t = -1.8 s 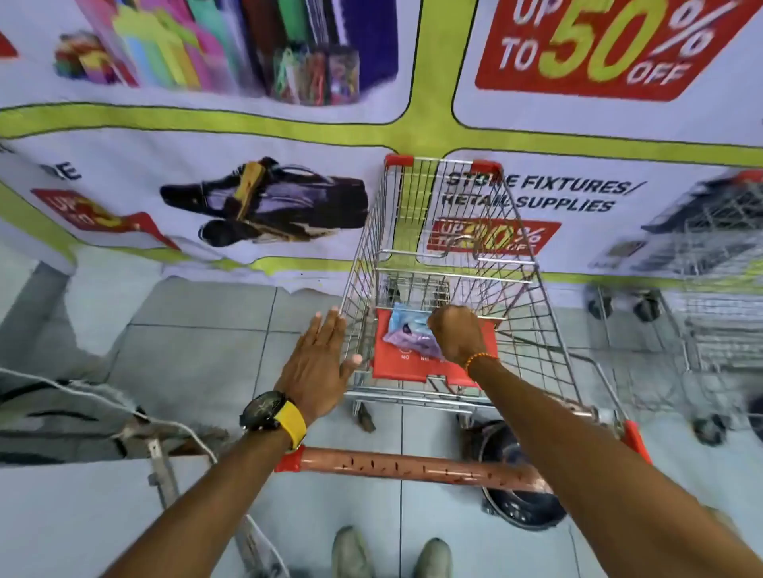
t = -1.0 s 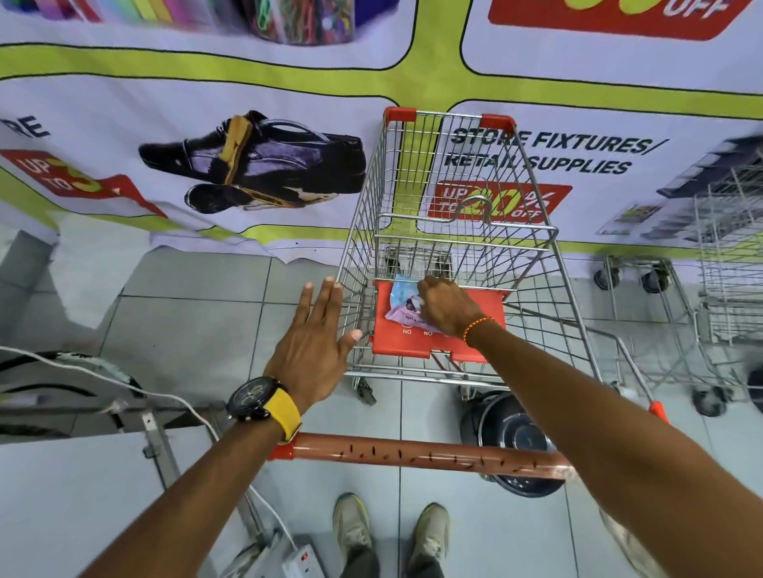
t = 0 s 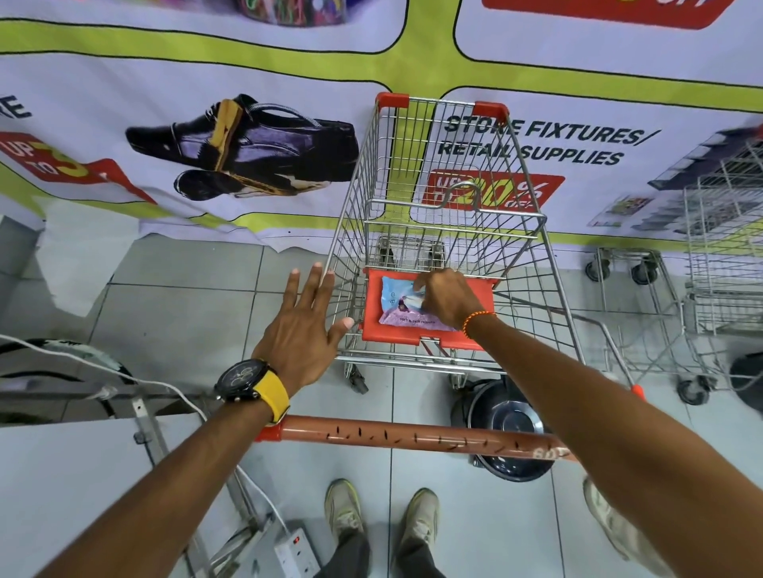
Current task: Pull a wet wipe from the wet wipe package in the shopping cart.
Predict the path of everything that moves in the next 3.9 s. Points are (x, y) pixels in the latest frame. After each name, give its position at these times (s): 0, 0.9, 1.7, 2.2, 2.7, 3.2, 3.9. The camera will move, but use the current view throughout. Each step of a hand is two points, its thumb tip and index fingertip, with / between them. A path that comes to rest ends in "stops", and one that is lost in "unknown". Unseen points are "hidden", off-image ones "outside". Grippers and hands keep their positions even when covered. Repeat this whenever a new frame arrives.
white wet wipe: hidden (413, 304) (418, 302) (420, 305) (440, 327) (443, 323) (472, 338)
right hand: (421, 306)/(423, 295) (428, 308)/(435, 305) (430, 312)/(429, 298) (429, 313)/(416, 299) (441, 318)/(421, 300) (432, 303)/(431, 308) (459, 332)/(458, 322)

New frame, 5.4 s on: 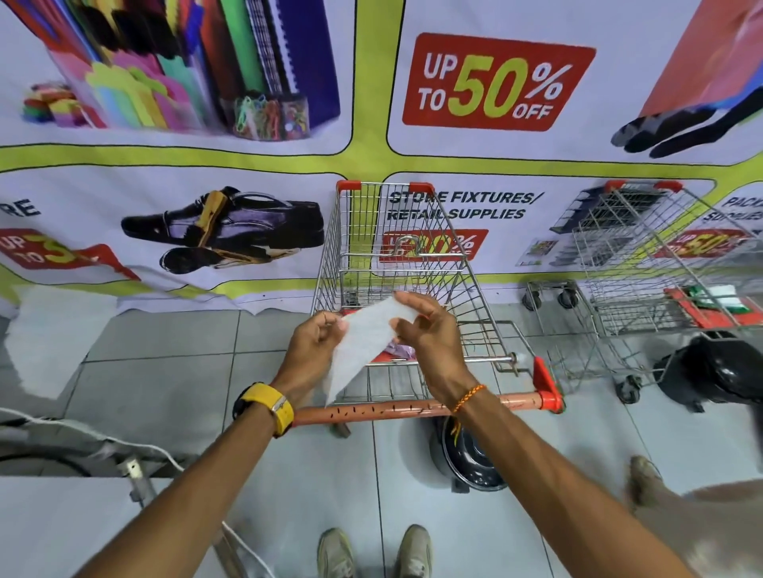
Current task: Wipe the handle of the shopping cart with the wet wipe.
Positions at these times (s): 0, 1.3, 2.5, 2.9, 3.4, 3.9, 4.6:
white wet wipe: (362, 337) (373, 411) (436, 414) (370, 417) (523, 410) (372, 410) (520, 409)
left hand: (346, 323)/(349, 329) (288, 373)/(311, 355) (304, 377)/(313, 362) (299, 377)/(312, 361) (303, 375)/(314, 360) (294, 373)/(309, 354) (293, 374)/(306, 351)
right hand: (395, 326)/(395, 301) (330, 409)/(327, 400) (393, 419)/(388, 406) (330, 426)/(326, 408) (487, 404)/(479, 396) (319, 422)/(317, 407) (523, 397)/(513, 391)

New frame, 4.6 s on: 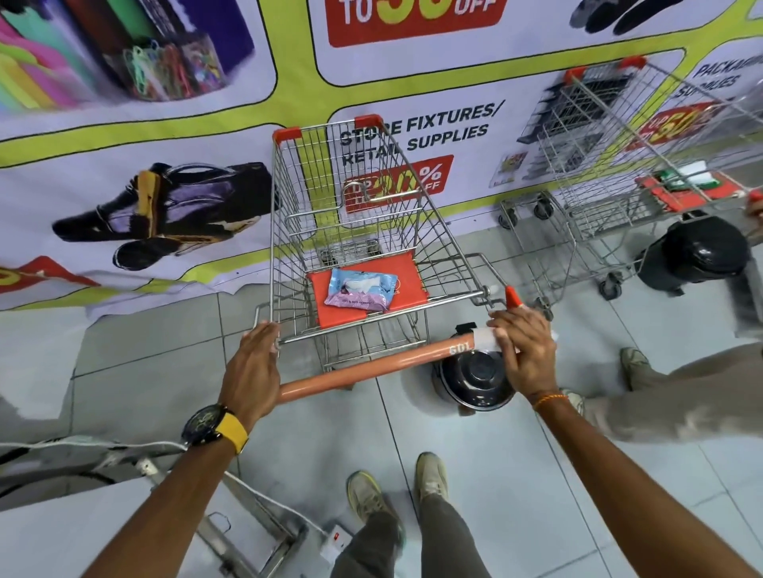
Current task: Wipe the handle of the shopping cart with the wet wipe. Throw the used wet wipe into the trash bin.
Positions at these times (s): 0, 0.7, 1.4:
white wet wipe: (501, 337) (540, 392) (565, 376)
left hand: (266, 353)/(274, 327) (282, 358)/(284, 338) (294, 360)/(281, 326)
right hand: (502, 325)/(492, 321) (551, 387)/(550, 384) (580, 383)/(583, 379)

